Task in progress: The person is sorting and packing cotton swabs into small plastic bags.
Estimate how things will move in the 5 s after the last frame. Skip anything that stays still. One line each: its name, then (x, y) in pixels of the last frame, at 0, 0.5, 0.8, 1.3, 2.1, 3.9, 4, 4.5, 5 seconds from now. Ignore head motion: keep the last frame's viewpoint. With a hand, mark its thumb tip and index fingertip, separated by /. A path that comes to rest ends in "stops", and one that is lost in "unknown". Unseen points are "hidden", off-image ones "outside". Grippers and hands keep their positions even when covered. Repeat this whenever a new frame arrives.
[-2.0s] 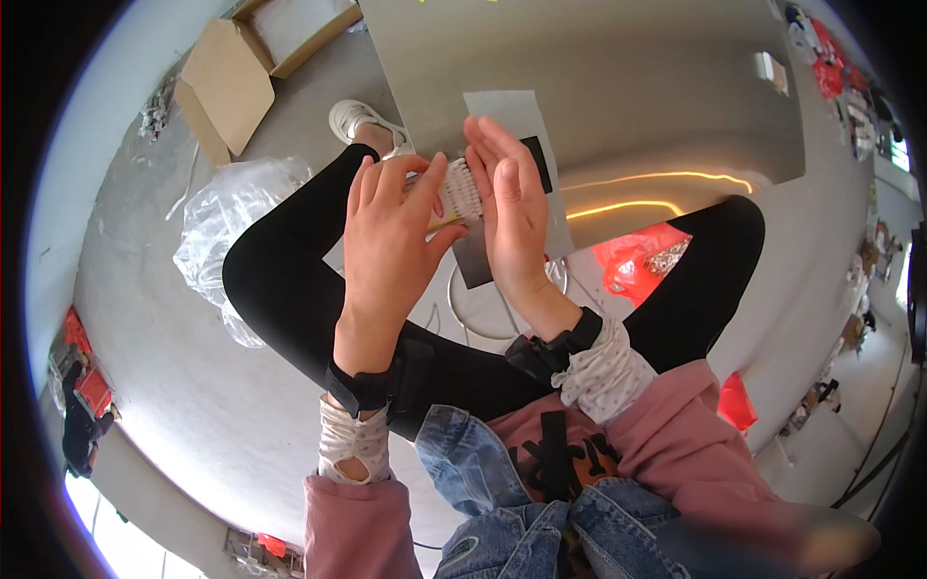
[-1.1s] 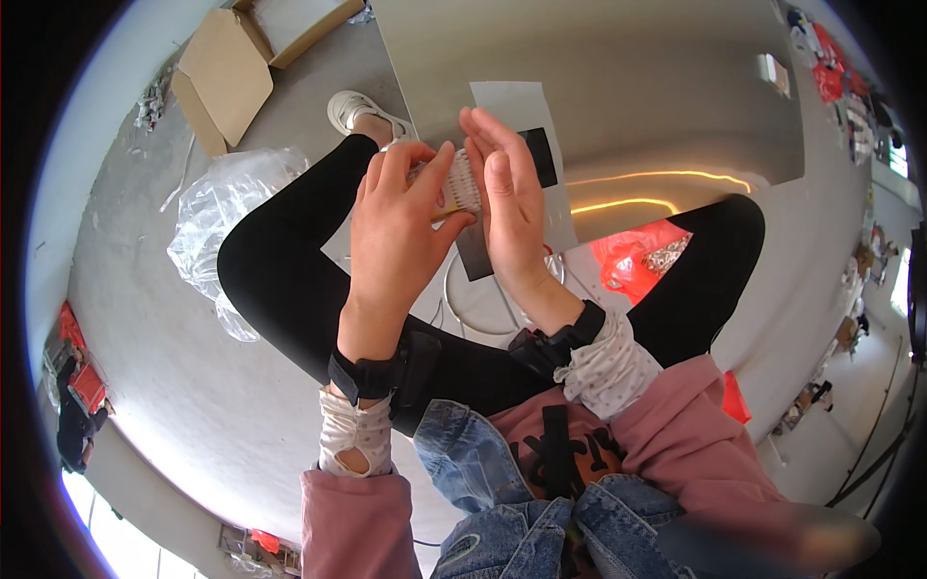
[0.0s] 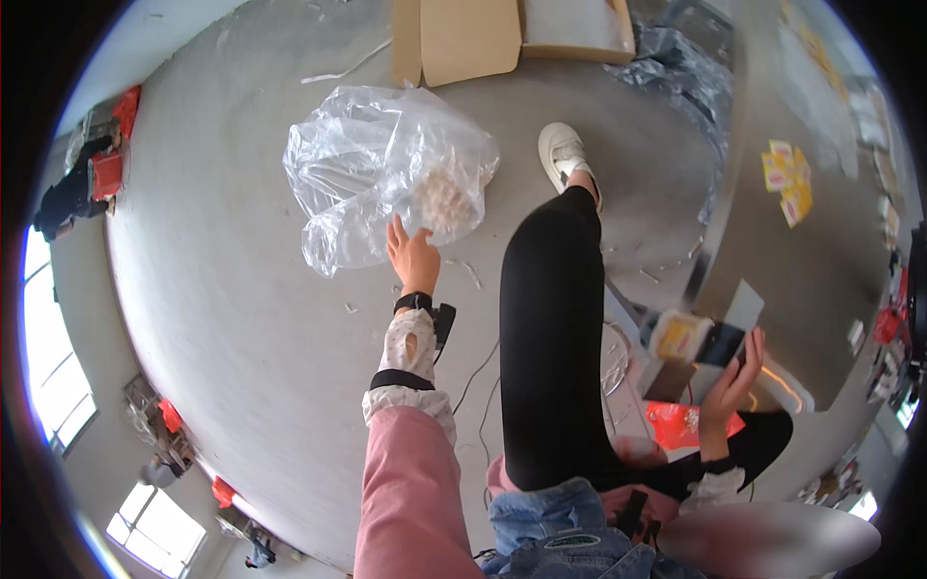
large clear plastic bag: (388, 174) (353, 182) (418, 220) (439, 206) (364, 287) (912, 263) (901, 244) (872, 192) (851, 178)
large heap of cotton swabs: (440, 200) (399, 212) (475, 256) (488, 258) (376, 286) hidden hidden hidden hidden
left hand: (427, 247)/(427, 236) (486, 243)/(481, 245) (514, 306)/(508, 301) (486, 301)/(479, 286) (281, 313)/(270, 260) unknown
right hand: (736, 357)/(750, 332) (737, 363)/(753, 340) (736, 359)/(751, 334) (737, 358)/(751, 333) (743, 353)/(761, 330) (879, 266)/(879, 251) (878, 248)/(880, 234) (888, 252)/(885, 255) (849, 201)/(856, 169)

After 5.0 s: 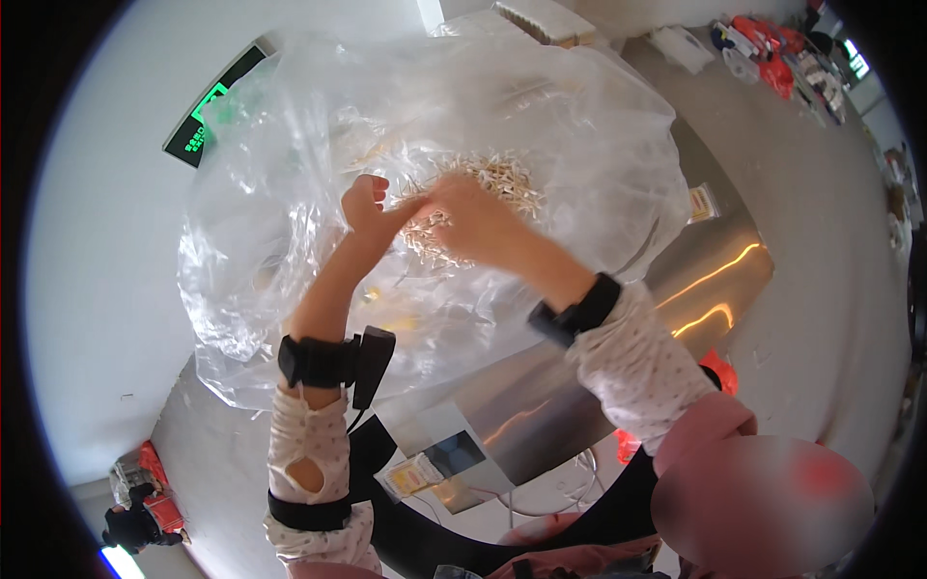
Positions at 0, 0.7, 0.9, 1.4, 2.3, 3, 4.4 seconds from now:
large clear plastic bag: (423, 217) (431, 219) (426, 214) (399, 210) (373, 96) (430, 132) (455, 171)
large heap of cotton swabs: (478, 200) (461, 198) (459, 176) (443, 152) (422, 31) (554, 287) (552, 310)
left hand: (426, 212)/(387, 176) (471, 242)/(438, 167) (458, 216)/(444, 147) (430, 214)/(428, 147) (414, 123)/(432, 53) (562, 323)/(507, 248) (416, 274)/(398, 271)
right hand: (439, 236)/(419, 202) (482, 215)/(468, 154) (480, 195)/(471, 128) (492, 189)/(476, 152) (488, 97)/(446, 52) (567, 300)/(556, 242) (494, 202)/(489, 203)

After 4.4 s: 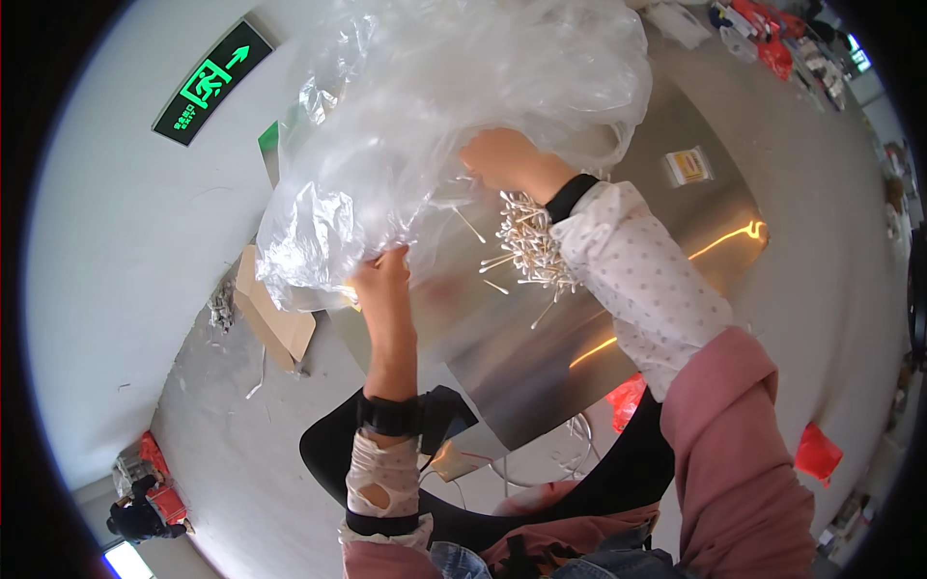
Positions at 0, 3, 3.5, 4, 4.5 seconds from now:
large clear plastic bag: (442, 130) outside (249, 526) (276, 474) (294, 498)
small handful of cotton swabs: hidden hidden (310, 504) (426, 446) (629, 296)
right hand: (482, 164)/(477, 165) (329, 518)/(325, 511) (294, 510)/(295, 505) (405, 443)/(403, 434) (607, 284)/(613, 283)

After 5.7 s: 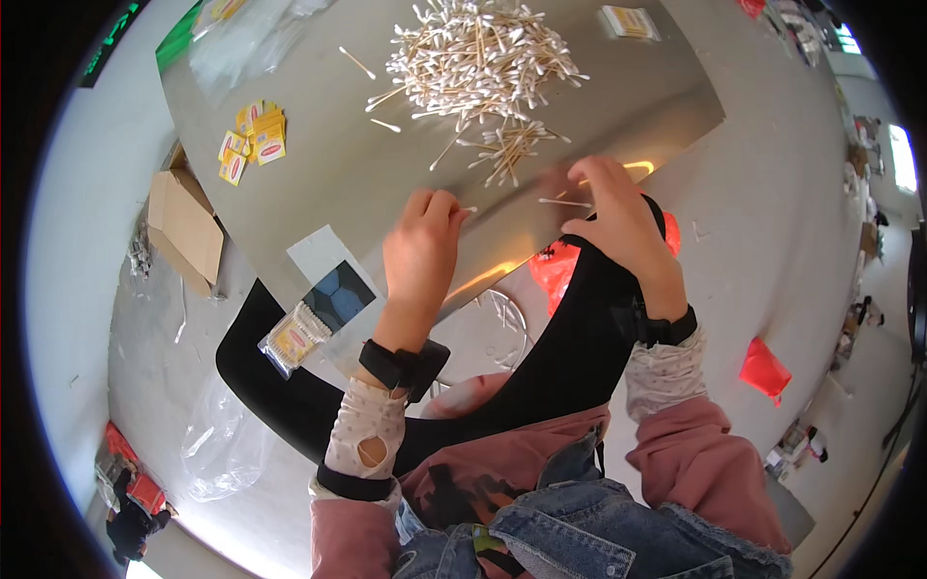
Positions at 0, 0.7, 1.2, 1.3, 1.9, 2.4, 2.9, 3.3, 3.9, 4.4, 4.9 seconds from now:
small handful of cotton swabs: (510, 145) (435, 98) (426, 106) (426, 106) (426, 106) (432, 113) (436, 115) (451, 134) (455, 149) (451, 144) (460, 131)
single cotton swab: (356, 62) (356, 62) (356, 62) (356, 62) (301, 82) hidden hidden hidden hidden hidden hidden
single cotton swab: hidden hidden hidden hidden hidden hidden hidden hidden (432, 128) (426, 134) (396, 140)
left hand: (463, 215)/(454, 212) (420, 117)/(409, 116) (407, 179)/(394, 162) (410, 176)/(398, 158) (301, 99)/(284, 96) (398, 182)/(393, 177) (427, 169)/(417, 153) (408, 191)/(399, 172) (438, 156)/(423, 148) (426, 155)/(416, 151) (400, 164)/(391, 156)
right hand: (574, 212)/(580, 179) (460, 87)/(464, 82) (584, 109)/(561, 102) (596, 119)/(569, 106) (710, 217)/(719, 175) (460, 140)/(459, 120) (468, 117)/(447, 102) (478, 129)/(459, 114) (452, 123)/(449, 117) (460, 121)/(445, 112) (468, 193)/(490, 186)

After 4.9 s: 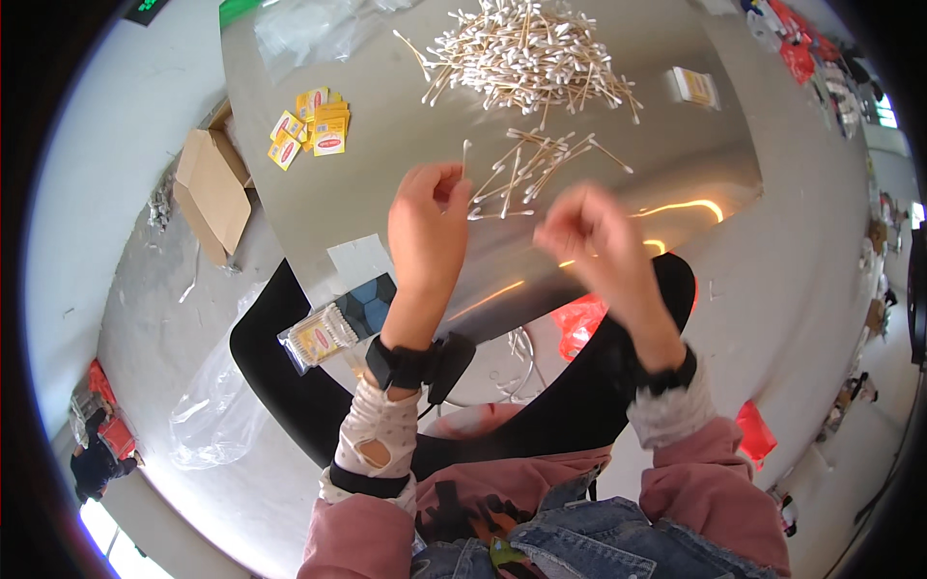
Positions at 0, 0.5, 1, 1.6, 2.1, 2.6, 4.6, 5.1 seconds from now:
small handful of cotton swabs: (530, 162) (530, 162) (530, 162) (537, 162) (535, 172) (535, 172) (499, 200) (497, 195)
single cotton swab: (465, 159) (508, 346) (458, 308) hidden hidden hidden hidden hidden
left hand: (464, 185)/(456, 174) (499, 371)/(497, 354) (445, 327)/(448, 319) (453, 243)/(442, 226) (444, 256)/(436, 251) (435, 260)/(427, 253) (472, 228)/(464, 196) (472, 221)/(473, 200)
right hand: (533, 234)/(554, 230) (515, 343)/(515, 327) (526, 378)/(514, 365) (480, 217)/(467, 203) (723, 305)/(720, 297) (551, 234)/(531, 211) (547, 195)/(539, 167) (532, 184)/(527, 177)

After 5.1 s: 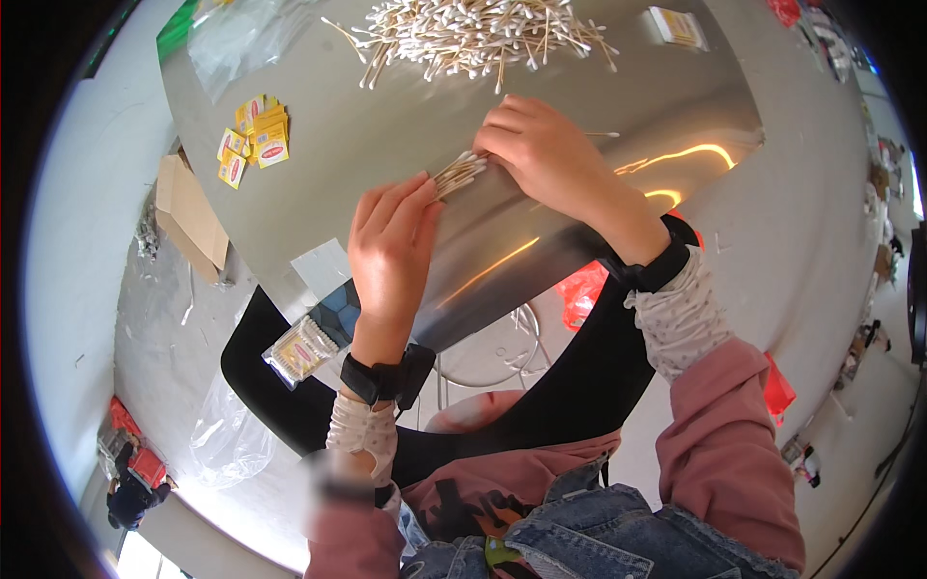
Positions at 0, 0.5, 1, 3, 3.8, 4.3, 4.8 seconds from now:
small handful of cotton swabs: (456, 175) (459, 196) (454, 181) (442, 167) (433, 194) (431, 190) (438, 194)
left hand: (433, 208)/(429, 186) (432, 223)/(432, 207) (502, 213)/(426, 148) (485, 188)/(413, 135) (410, 270)/(328, 242) (416, 245)/(401, 213) (404, 246)/(402, 236)
right hand: (497, 155)/(488, 149) (463, 139)/(456, 141) (497, 175)/(487, 157) (741, 266)/(742, 257) (727, 261)/(733, 249) (480, 194)/(468, 180) (527, 180)/(527, 183)

